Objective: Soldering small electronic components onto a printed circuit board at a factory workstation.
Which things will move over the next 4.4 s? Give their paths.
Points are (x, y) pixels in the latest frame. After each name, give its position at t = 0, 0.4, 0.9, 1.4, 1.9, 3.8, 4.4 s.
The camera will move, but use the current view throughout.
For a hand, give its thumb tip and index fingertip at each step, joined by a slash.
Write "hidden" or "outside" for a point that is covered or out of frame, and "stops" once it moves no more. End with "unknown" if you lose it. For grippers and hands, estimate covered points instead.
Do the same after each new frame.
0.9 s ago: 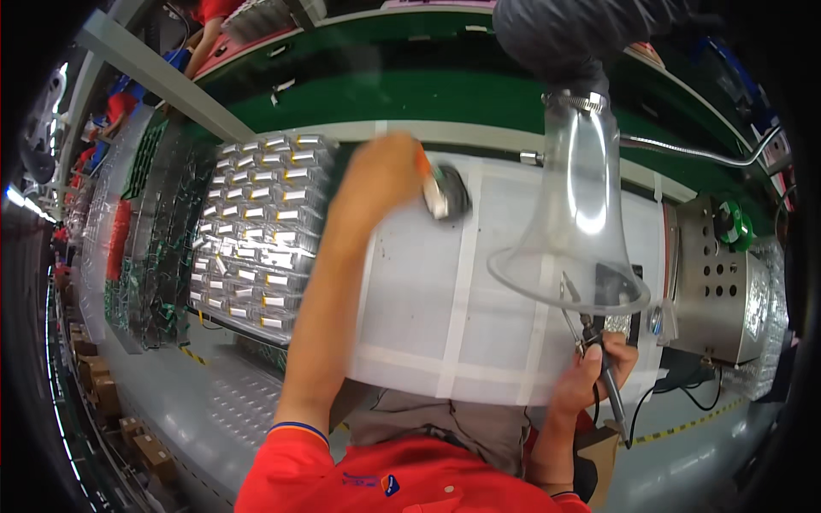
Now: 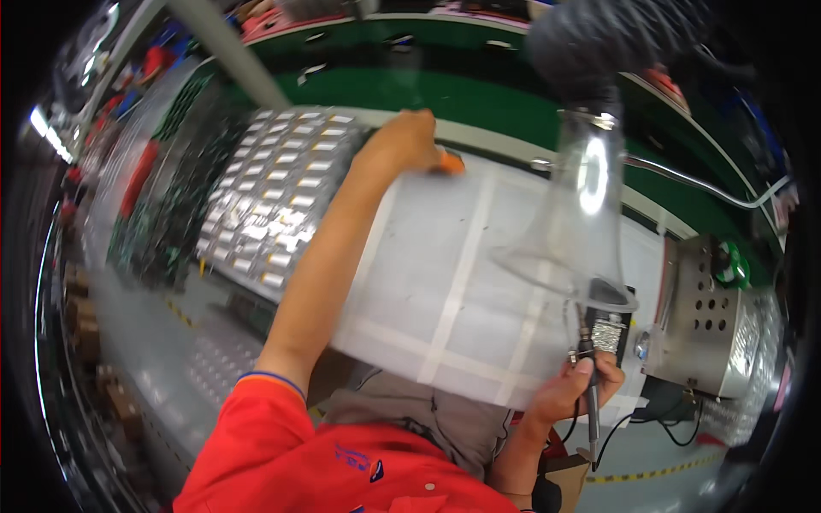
soldering iron with solder feed tube: (589, 372) (592, 361) (583, 369) (543, 353) (547, 359) (543, 358) (578, 373)
black module with green circuit board: (440, 167) (469, 297) (469, 297) (471, 298) (475, 297) (477, 298) (419, 80)
left hand: (455, 166)/(429, 139) (381, 222)/(359, 193) (291, 203)/(282, 192) (456, 290)/(456, 283) (465, 288)/(467, 284) (474, 286)/(465, 280) (418, 81)/(395, 67)
right hand: (587, 362)/(598, 364) (594, 354)/(603, 356) (579, 358)/(591, 357) (533, 339)/(551, 335) (541, 349)/(556, 351) (533, 348)/(550, 350) (576, 364)/(587, 366)

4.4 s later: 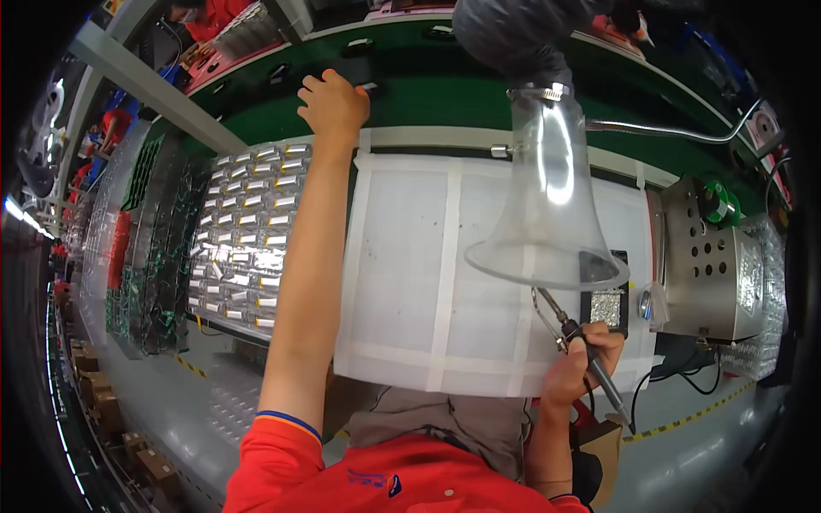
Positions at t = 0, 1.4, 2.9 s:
black module with green circuit board: hidden (422, 232) (483, 307)
left hand: (363, 93)/(338, 84) (434, 249)/(412, 202) (257, 215)/(237, 214)

